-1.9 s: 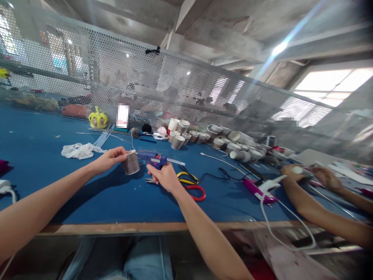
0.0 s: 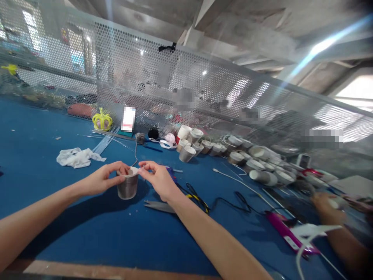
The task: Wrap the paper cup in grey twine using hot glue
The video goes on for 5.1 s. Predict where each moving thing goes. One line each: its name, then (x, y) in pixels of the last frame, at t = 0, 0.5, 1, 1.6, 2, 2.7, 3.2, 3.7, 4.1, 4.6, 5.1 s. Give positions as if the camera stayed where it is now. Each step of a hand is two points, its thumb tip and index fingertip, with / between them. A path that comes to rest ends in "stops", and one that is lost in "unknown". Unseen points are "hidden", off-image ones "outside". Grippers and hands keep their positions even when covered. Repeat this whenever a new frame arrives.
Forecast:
twine-wrapped paper cup: (128, 184) (126, 187) (123, 189) (122, 189) (120, 189) (119, 190) (118, 191) (119, 192) (126, 189) (125, 192) (128, 188)
grey twine strand: (136, 163) (131, 161) (128, 167) (124, 176) (120, 182) (124, 180) (124, 181) (126, 182) (121, 186) (115, 192) (122, 181)
left hand: (127, 176)/(123, 181) (124, 175)/(122, 179) (123, 177)/(121, 180) (119, 184)/(120, 181) (119, 182)/(120, 180) (116, 183)/(119, 181) (116, 184)/(117, 181) (130, 184)/(126, 183) (131, 184)/(126, 182) (131, 183)/(128, 183) (129, 179)/(125, 181)
right hand: (138, 170)/(141, 174) (139, 169)/(141, 172) (139, 173)/(142, 177) (137, 175)/(140, 179) (137, 180)/(140, 183) (134, 178)/(139, 181) (134, 177)/(138, 180) (136, 175)/(138, 179) (138, 175)/(140, 179) (134, 177)/(137, 181) (168, 162)/(168, 164)

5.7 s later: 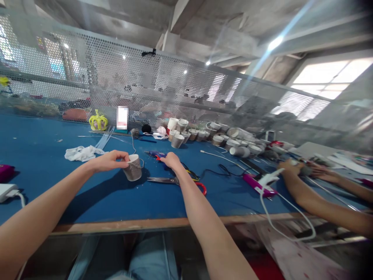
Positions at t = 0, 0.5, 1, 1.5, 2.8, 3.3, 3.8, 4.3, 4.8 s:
blue hot glue gun: (159, 156) (157, 145) (147, 153) (142, 156) (142, 156) (142, 156) (147, 154) (147, 153) (143, 156)
left hand: (129, 165)/(126, 167) (128, 159)/(126, 161) (127, 157)/(123, 158) stops
right hand: (160, 160)/(163, 161) (155, 153)/(155, 153) (145, 160)/(148, 167) (144, 162)/(146, 168) (143, 162)/(146, 168) (144, 161)/(147, 168) (146, 160)/(150, 168) (147, 159)/(150, 168) (144, 162)/(148, 170)

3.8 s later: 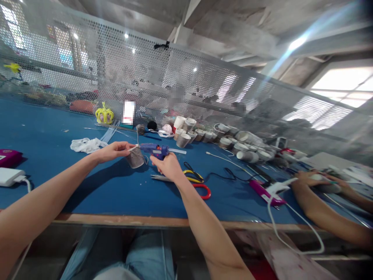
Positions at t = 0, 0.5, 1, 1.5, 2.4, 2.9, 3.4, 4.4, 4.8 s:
blue hot glue gun: (156, 151) (156, 150) (151, 153) (157, 151) (157, 151) (152, 153) (158, 150) (168, 144) (164, 151)
right hand: (152, 157)/(155, 166) (152, 157)/(155, 165) (149, 159)/(152, 167) (153, 156)/(155, 164) (153, 156)/(156, 164) (149, 160)/(153, 168) (154, 155)/(157, 163) (162, 149)/(163, 151) (163, 151)/(163, 160)

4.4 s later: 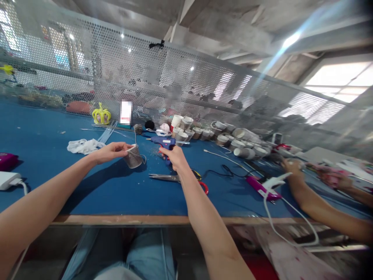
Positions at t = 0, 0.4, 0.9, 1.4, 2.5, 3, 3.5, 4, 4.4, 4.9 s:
twine-wrapped paper cup: (133, 157) (133, 159) (132, 160) (132, 166) (132, 168) (131, 167) (129, 167) stops
blue hot glue gun: (164, 142) (161, 150) (167, 158) stops
grey twine strand: (135, 140) (135, 140) (138, 144) (139, 150) (141, 148) (141, 147) (138, 148) stops
left hand: (129, 153)/(125, 155) (129, 153)/(125, 155) (129, 154)/(126, 157) (130, 159)/(127, 161) (130, 161)/(127, 163) (133, 163)/(132, 161) (134, 160)/(130, 162) stops
right hand: (159, 148)/(161, 150) (161, 150)/(161, 159) (136, 162)/(140, 159) (144, 156)/(147, 157) (142, 157)/(138, 156) (140, 157)/(137, 158) (138, 158)/(135, 159) (138, 158)/(135, 159) stops

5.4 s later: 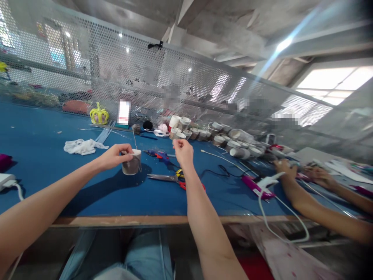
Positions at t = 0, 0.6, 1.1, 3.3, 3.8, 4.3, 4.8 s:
twine-wrapped paper cup: (131, 163) (131, 164) (130, 155) stops
blue hot glue gun: (161, 156) (164, 142) (153, 148) stops
left hand: (133, 157)/(131, 158) (130, 159)/(129, 161) (128, 150)/(125, 151) (129, 150)/(125, 152) (128, 152)/(124, 152) stops
right hand: (173, 140)/(172, 142) (161, 153)/(162, 153) (148, 154)/(150, 162) stops

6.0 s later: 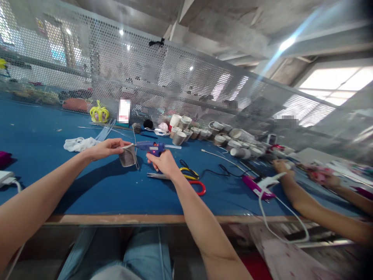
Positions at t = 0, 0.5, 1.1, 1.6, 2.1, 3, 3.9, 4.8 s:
twine-wrapped paper cup: (128, 156) (128, 155) (128, 156) (128, 155) (128, 155) (129, 156) (130, 158) (130, 164)
blue hot glue gun: (152, 148) (152, 147) (148, 149) (152, 147) (151, 146) (159, 153) (166, 156) (166, 156)
left hand: (126, 150)/(122, 151) (126, 150)/(122, 151) (127, 150)/(122, 151) (126, 150)/(121, 151) (126, 150)/(122, 151) (128, 151)/(124, 153) (130, 156)/(132, 155) (128, 158)/(128, 158)
right hand: (148, 155)/(150, 162) (148, 154)/(150, 162) (145, 156)/(148, 164) (147, 153)/(149, 160) (146, 153)/(149, 159) (158, 151)/(161, 155) (141, 153)/(143, 155) (139, 155)/(136, 156)

